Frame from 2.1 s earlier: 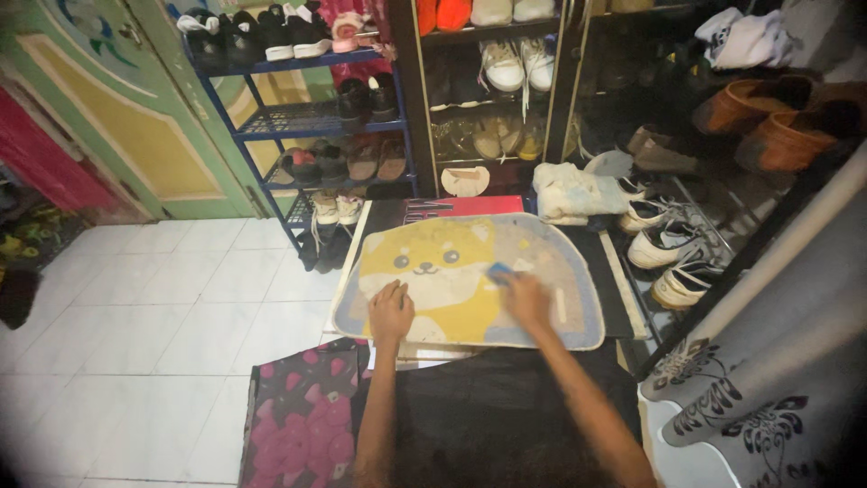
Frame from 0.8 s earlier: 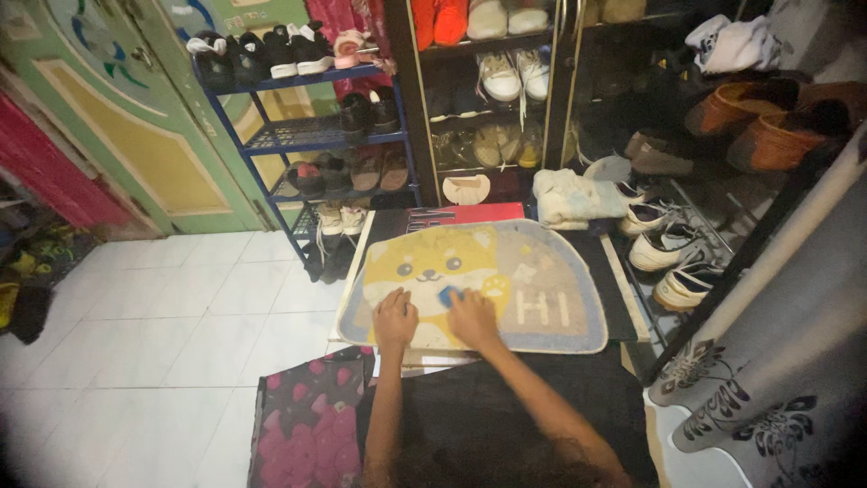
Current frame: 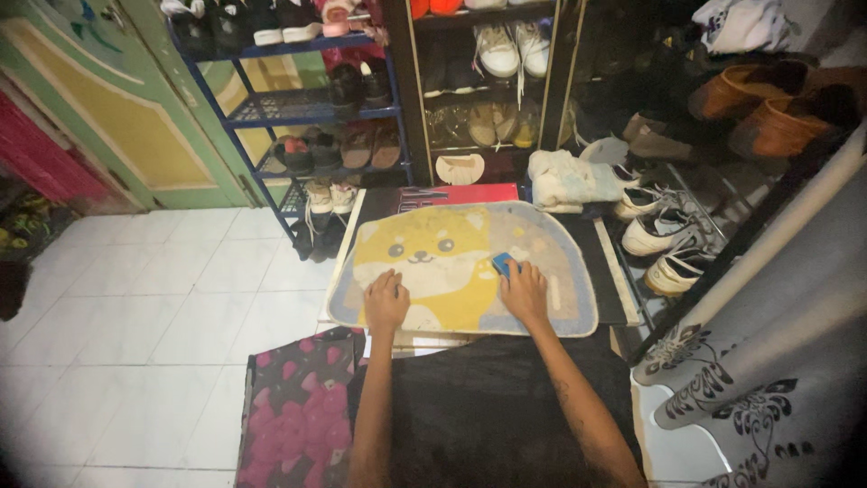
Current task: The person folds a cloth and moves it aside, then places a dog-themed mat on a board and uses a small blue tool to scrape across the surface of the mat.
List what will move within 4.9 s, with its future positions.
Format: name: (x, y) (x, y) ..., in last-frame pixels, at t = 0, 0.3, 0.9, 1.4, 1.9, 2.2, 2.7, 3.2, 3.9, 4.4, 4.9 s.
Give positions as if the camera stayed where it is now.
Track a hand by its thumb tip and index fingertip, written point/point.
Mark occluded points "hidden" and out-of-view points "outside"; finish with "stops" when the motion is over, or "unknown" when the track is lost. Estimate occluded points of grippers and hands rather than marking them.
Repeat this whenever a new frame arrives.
small blue scrubbing brush: (504, 264) (504, 264) (498, 264) (476, 272) (458, 273) (457, 279) (542, 258) (506, 284) (433, 301) (576, 274) (452, 290)
right hand: (502, 279)/(509, 263) (502, 278)/(509, 263) (493, 280)/(500, 266) (474, 286)/(468, 272) (455, 288)/(451, 273) (456, 291)/(446, 277) (542, 270)/(539, 255) (506, 299)/(502, 279) (431, 311)/(429, 294) (571, 281)/(578, 263) (446, 304)/(446, 284)

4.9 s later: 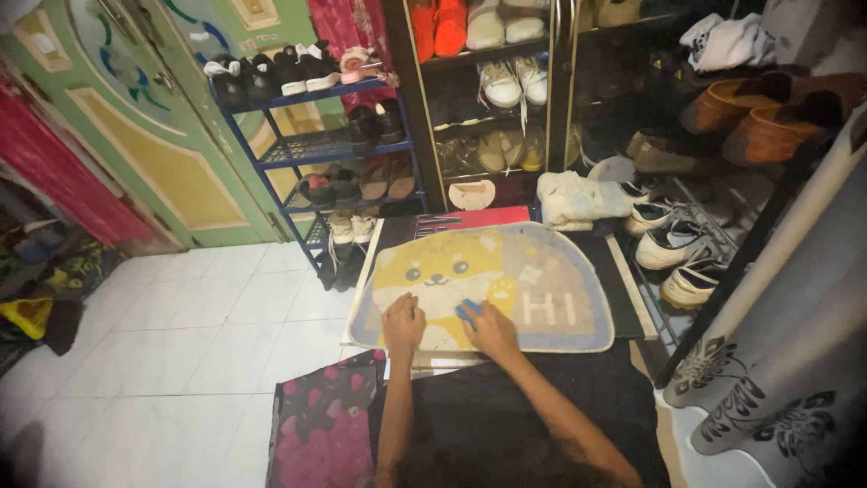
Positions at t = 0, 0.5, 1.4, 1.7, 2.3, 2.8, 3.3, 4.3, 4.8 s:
small blue scrubbing brush: (469, 310) (583, 290) (563, 293) (470, 308) (583, 287) (439, 296) (605, 287) (580, 292) (488, 301)
right hand: (464, 324)/(463, 304) (574, 301)/(580, 284) (562, 302)/(564, 284) (471, 318)/(468, 299) (573, 292)/(583, 281) (444, 305)/(438, 294) (602, 299)/(610, 280) (574, 305)/(572, 285) (475, 320)/(473, 315)

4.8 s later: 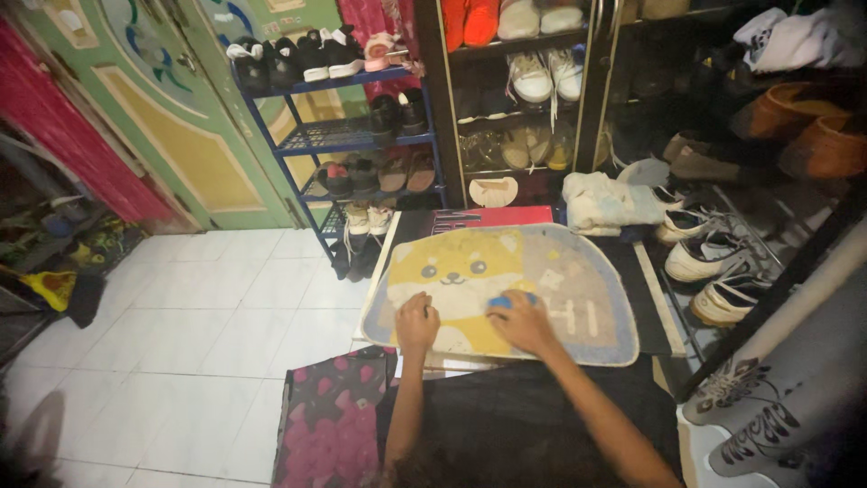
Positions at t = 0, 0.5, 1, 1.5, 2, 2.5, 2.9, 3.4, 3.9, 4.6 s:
small blue scrubbing brush: (507, 302) (586, 294) (488, 307) (532, 282) (548, 295) (478, 300) (561, 293) (480, 302) (603, 273) (535, 275)
right hand: (493, 322)/(490, 315) (566, 302)/(570, 296) (480, 317)/(481, 302) (520, 288)/(523, 273) (542, 303)/(549, 289) (477, 313)/(483, 297) (559, 304)/(565, 290) (476, 313)/(482, 299) (594, 282)/(597, 269) (530, 276)/(539, 275)

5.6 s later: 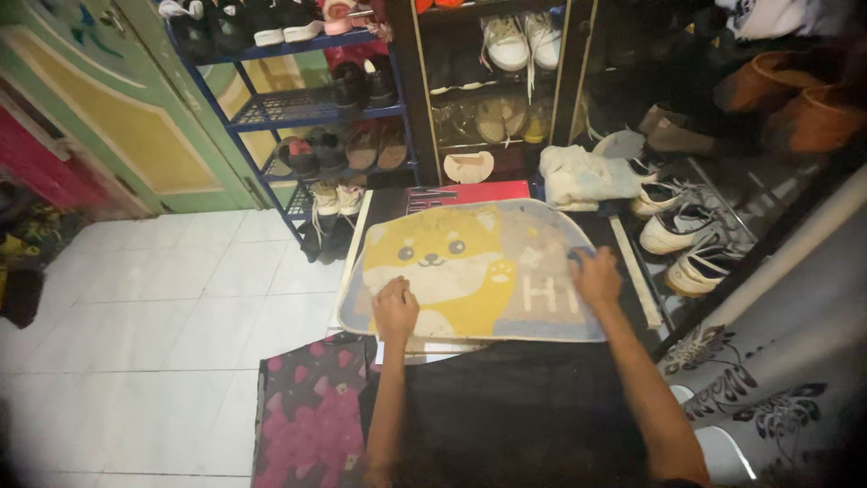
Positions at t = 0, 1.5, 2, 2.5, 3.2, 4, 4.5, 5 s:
small blue scrubbing brush: (580, 256) (405, 275) (578, 253) (434, 263) (464, 256) (547, 254) (479, 264) (554, 253)
right hand: (574, 268)/(576, 254) (403, 287)/(400, 271) (568, 260)/(576, 247) (437, 270)/(430, 264) (462, 263)/(467, 259) (539, 262)/(547, 249) (474, 274)/(474, 264) (545, 257)/(552, 246)

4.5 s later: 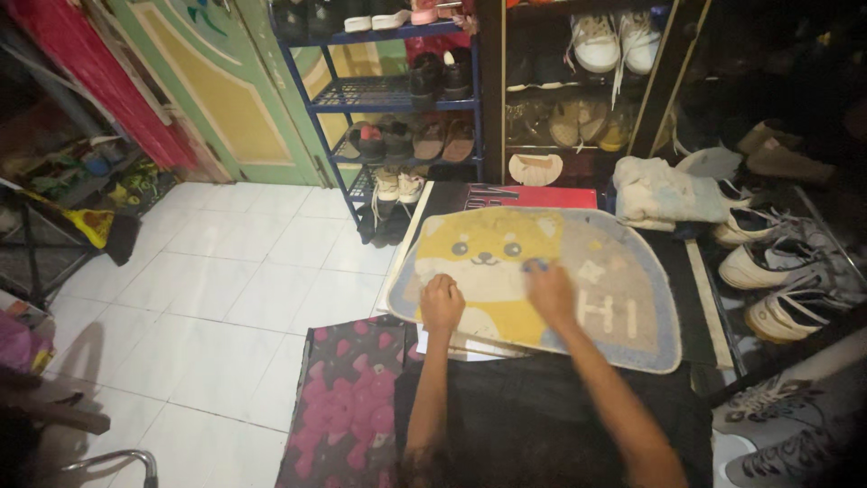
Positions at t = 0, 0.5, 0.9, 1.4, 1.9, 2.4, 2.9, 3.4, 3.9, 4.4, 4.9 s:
small blue scrubbing brush: (536, 267) (619, 268) (499, 262) (633, 292) (453, 293) (611, 270) (619, 265) (441, 276) (621, 265) (441, 276) (648, 272)
left hand: (452, 285)/(454, 285) (453, 283)/(455, 284) (452, 282)/(454, 281) (443, 280)/(448, 278) (405, 280)/(398, 267) (405, 281)/(396, 266) (403, 285)/(397, 273) (404, 279)/(390, 275) (408, 281)/(402, 268) stops
right hand: (529, 277)/(531, 266) (610, 271)/(619, 261) (493, 274)/(495, 261) (621, 309)/(627, 285) (454, 307)/(447, 291) (608, 283)/(608, 264) (611, 278)/(612, 257) (441, 290)/(440, 272) (613, 278)/(618, 259) (444, 288)/(441, 270) (632, 283)/(638, 264)

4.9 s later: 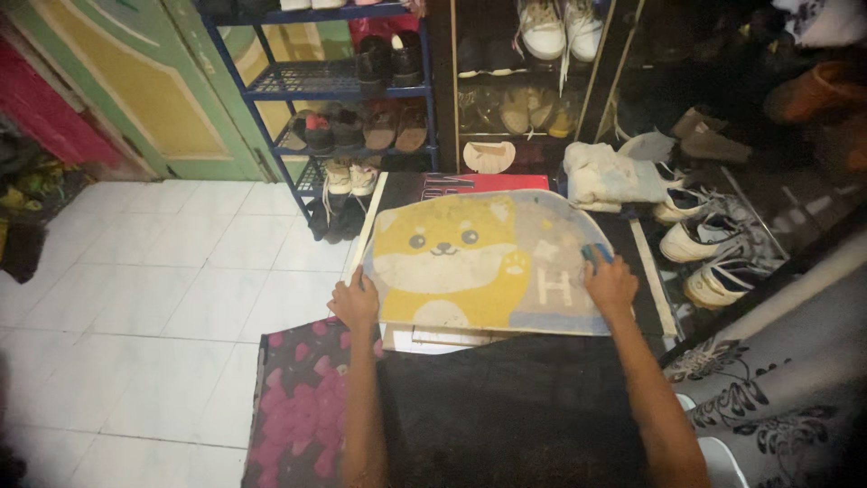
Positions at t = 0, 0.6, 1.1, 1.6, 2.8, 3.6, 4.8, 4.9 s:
small blue scrubbing brush: (597, 255) (462, 272) (556, 264) (614, 285) (542, 290) (482, 288) (441, 280) (397, 278)
left hand: (366, 278)/(359, 267) (364, 282)/(358, 271) (363, 277)/(357, 265) (367, 281)/(360, 268) (495, 299)/(493, 281) (475, 299)/(461, 295) (447, 290)/(443, 280) (404, 281)/(399, 274)
right hand: (584, 267)/(588, 248) (460, 283)/(455, 269) (562, 276)/(567, 269) (613, 299)/(609, 280) (545, 301)/(550, 282) (549, 301)/(553, 291) stops

